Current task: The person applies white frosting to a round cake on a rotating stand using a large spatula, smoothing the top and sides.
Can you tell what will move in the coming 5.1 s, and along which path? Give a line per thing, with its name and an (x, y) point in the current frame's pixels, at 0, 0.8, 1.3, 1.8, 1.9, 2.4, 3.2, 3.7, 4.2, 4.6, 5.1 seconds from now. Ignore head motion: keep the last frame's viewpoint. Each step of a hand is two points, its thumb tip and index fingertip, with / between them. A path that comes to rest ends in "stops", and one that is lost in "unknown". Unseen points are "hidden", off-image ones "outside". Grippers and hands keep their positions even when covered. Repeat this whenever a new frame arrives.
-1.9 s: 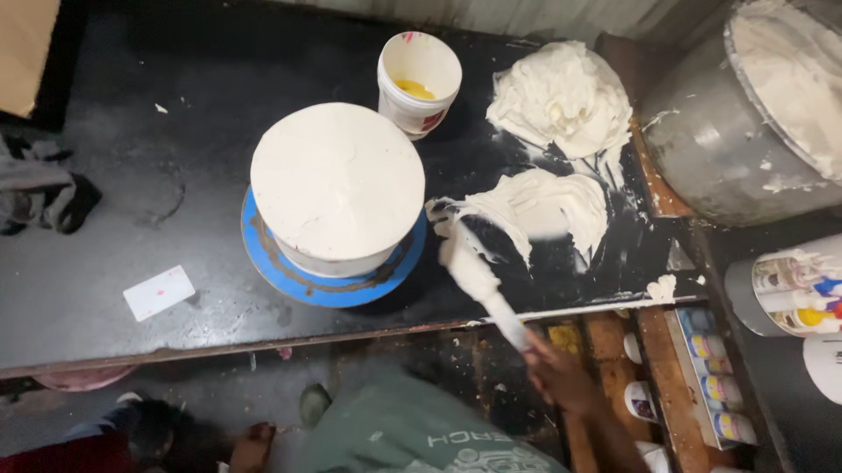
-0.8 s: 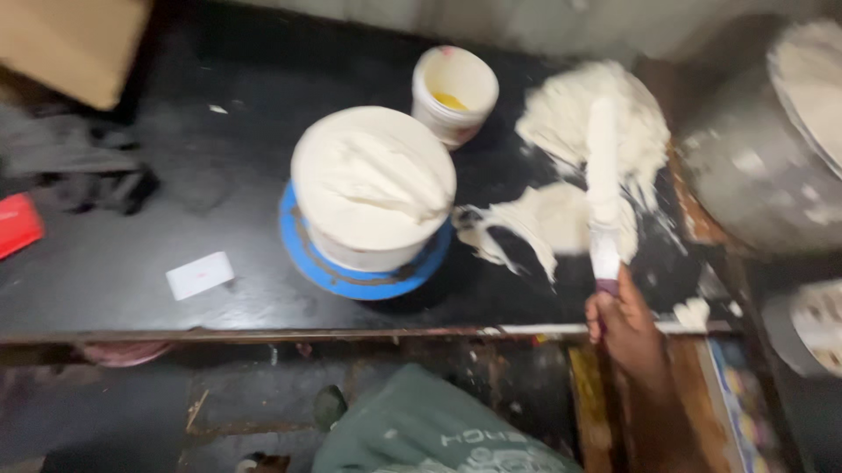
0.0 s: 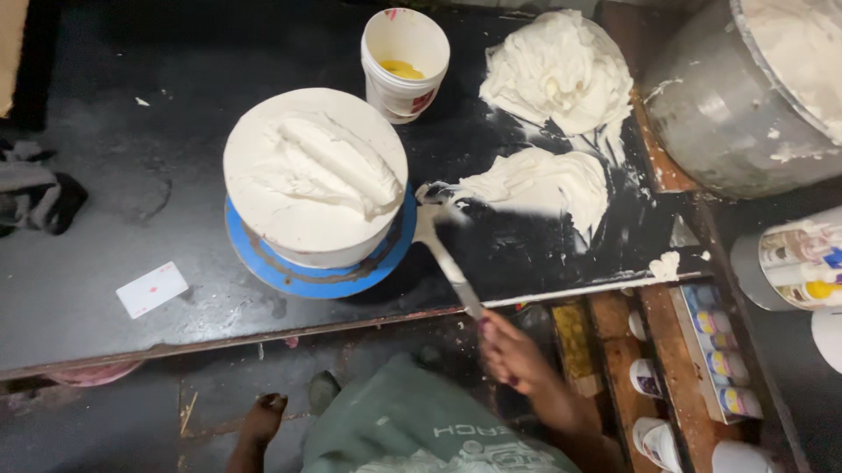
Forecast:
long metal spatula with purple handle: (466, 294) (400, 192) (410, 186) (447, 152) (442, 199) (444, 153) (464, 152) (458, 159) (457, 186) (468, 150) (459, 166)
round white frosted cake: (316, 177) (285, 173) (304, 167) (311, 165) (311, 165) (305, 161) (310, 160) (315, 157) (315, 162) (305, 158) (306, 161)
blue rotating cake stand: (321, 227) (283, 220) (299, 213) (301, 213) (302, 209) (297, 204) (303, 203) (305, 205) (305, 208) (298, 206) (298, 211)
left hand: (296, 380)/(285, 382) (248, 281)/(259, 264) (309, 269)/(336, 280) (277, 254)/(294, 256) (291, 257)/(307, 260) (295, 256)/(311, 263) (298, 253)/(316, 260) (307, 256)/(328, 265) (298, 255)/(322, 261) (305, 261)/(329, 269) (304, 262)/(327, 274)
right hand: (487, 327)/(476, 312) (476, 233)/(430, 180) (495, 221)/(441, 184) (532, 213)/(479, 169) (521, 230)/(467, 182) (526, 205)/(478, 168) (531, 213)/(483, 176) (538, 220)/(479, 180) (531, 226)/(482, 187) (538, 210)/(487, 174) (536, 227)/(492, 188)

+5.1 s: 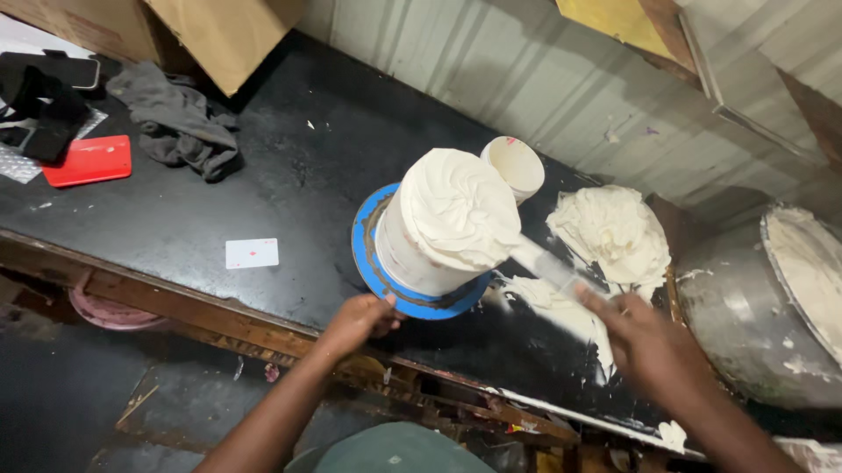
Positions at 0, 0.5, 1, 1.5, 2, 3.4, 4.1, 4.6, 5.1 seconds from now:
long metal spatula with purple handle: (556, 272) (548, 298) (555, 290) (559, 272) (570, 274) (553, 273) (560, 281) (550, 290) (544, 304)
right hand: (603, 342)/(576, 298) (592, 349)/(571, 300) (606, 345)/(576, 296) (604, 344)/(584, 321) (607, 343)/(580, 297) (603, 338)/(572, 290) (602, 361)/(576, 314) (592, 356)/(569, 315) (570, 365)/(556, 312)

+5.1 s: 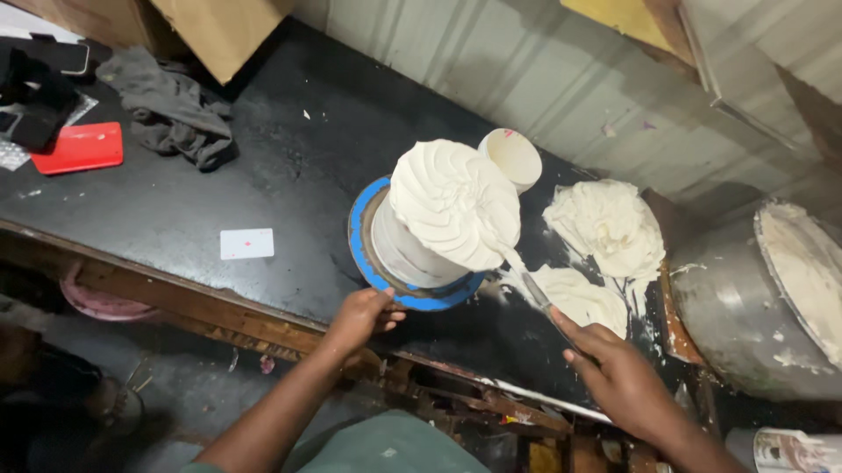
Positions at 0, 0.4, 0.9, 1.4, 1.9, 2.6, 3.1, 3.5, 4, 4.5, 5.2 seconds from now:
long metal spatula with purple handle: (538, 294) (527, 260) (482, 249) (486, 245) (532, 253) (513, 259) (502, 260) (501, 257) (501, 256) (497, 255) (492, 254)
left hand: (389, 288)/(396, 301) (372, 280)/(381, 292) (347, 248)/(361, 259) (345, 241)/(357, 251) (377, 283)/(389, 298) (369, 272)/(381, 286) (369, 285)/(379, 301) (374, 283)/(383, 304) (360, 273)/(373, 289) (379, 298)/(386, 311) (372, 291)/(379, 307)
right hand: (566, 354)/(551, 302) (587, 325)/(540, 276) (536, 301)/(501, 256) (542, 296)/(507, 253) (565, 314)/(548, 264) (549, 315)/(527, 266) (537, 314)/(519, 271) (535, 311)/(517, 268) (534, 308)/(516, 264) (530, 306)/(513, 263) (524, 305)/(507, 261)

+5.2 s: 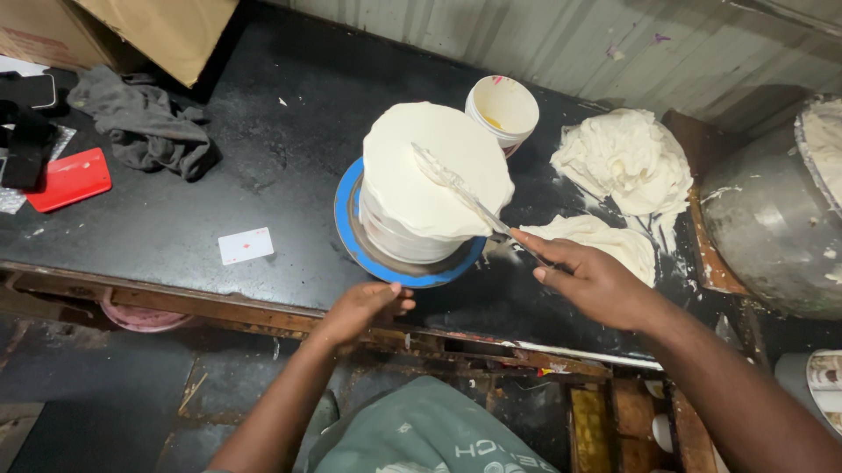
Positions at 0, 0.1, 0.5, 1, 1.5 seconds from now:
long metal spatula with purple handle: (497, 225) (495, 224) (526, 292) (648, 359) (611, 348)
left hand: (385, 276)/(396, 291) (373, 266)/(385, 280) (393, 296)/(407, 301) (360, 307)/(369, 312) (364, 321)/(373, 320)
right hand: (537, 274)/(515, 230) (536, 276)/(514, 232) (577, 334)/(549, 293) (637, 401)/(653, 378) (602, 397)/(612, 364)

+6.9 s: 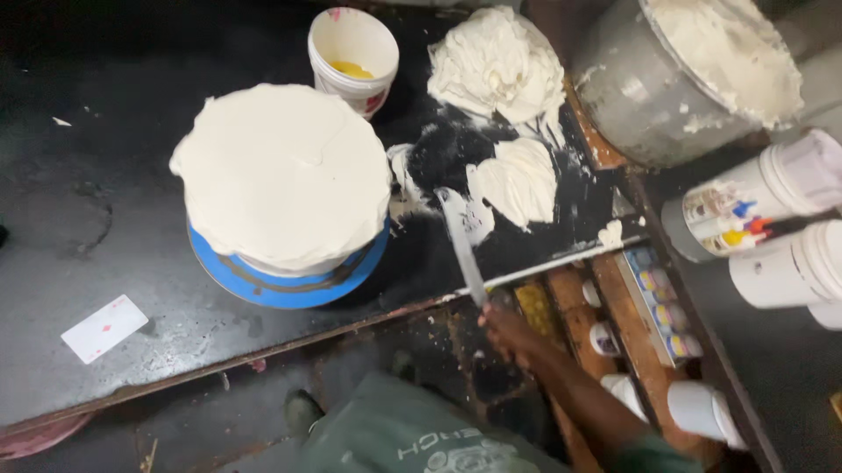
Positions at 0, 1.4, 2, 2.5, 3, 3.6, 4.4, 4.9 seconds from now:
long metal spatula with purple handle: (471, 272) (504, 369) (451, 382) (445, 390) (437, 386) (586, 294) (512, 267) (553, 207)
blue rotating cake stand: (288, 225) (288, 225) (288, 225) (288, 225) (288, 225) (288, 225) (288, 225) (242, 245)
right hand: (489, 305)/(482, 320) (510, 405)/(497, 402) (471, 417)/(469, 391) (467, 421)/(467, 397) (461, 424)/(458, 411) (585, 310)/(582, 283) (536, 298)/(522, 278) (567, 258)/(552, 239)

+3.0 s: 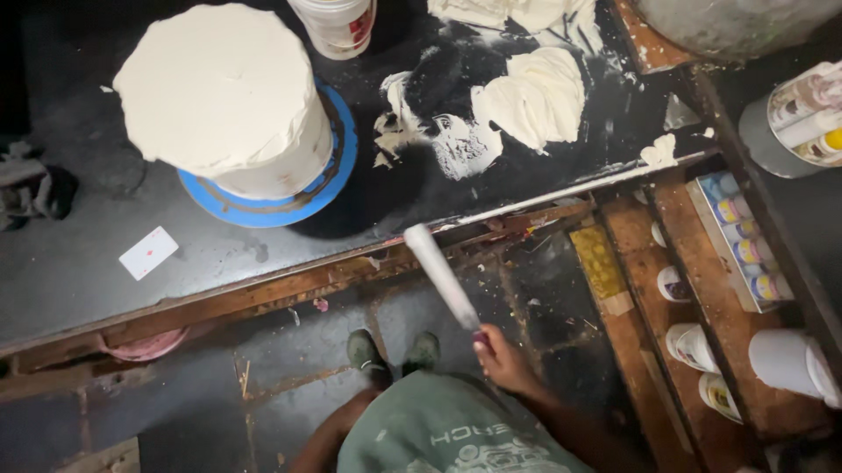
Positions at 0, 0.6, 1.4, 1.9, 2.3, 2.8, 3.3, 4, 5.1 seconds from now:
long metal spatula with purple handle: (460, 306) (635, 213) (533, 181) (558, 96) (556, 226) (467, 206) outside (125, 89) (48, 93)
round white frosted cake: (224, 101) (224, 101) (224, 101) (224, 101) (224, 101) (224, 101) (210, 83) (228, 91) (237, 91)
blue rotating cake stand: (267, 150) (267, 150) (267, 150) (245, 157) (270, 140) (261, 141) (238, 137) (259, 134) (264, 135)
left hand: (399, 405)/(404, 406) (369, 399)/(365, 394) (297, 267)/(299, 249) (283, 215)/(309, 221) (289, 213)/(310, 212) (290, 217)/(307, 212) (262, 203)/(274, 192) (276, 188)/(294, 176) (284, 188)/(294, 180)
right hand: (482, 342)/(482, 331) (633, 232)/(631, 201) (558, 212)/(546, 192) (574, 153)/(561, 136) (551, 244)/(554, 226) (468, 216)/(475, 197) outside (154, 61)/(103, 64) (96, 87)/(15, 65)

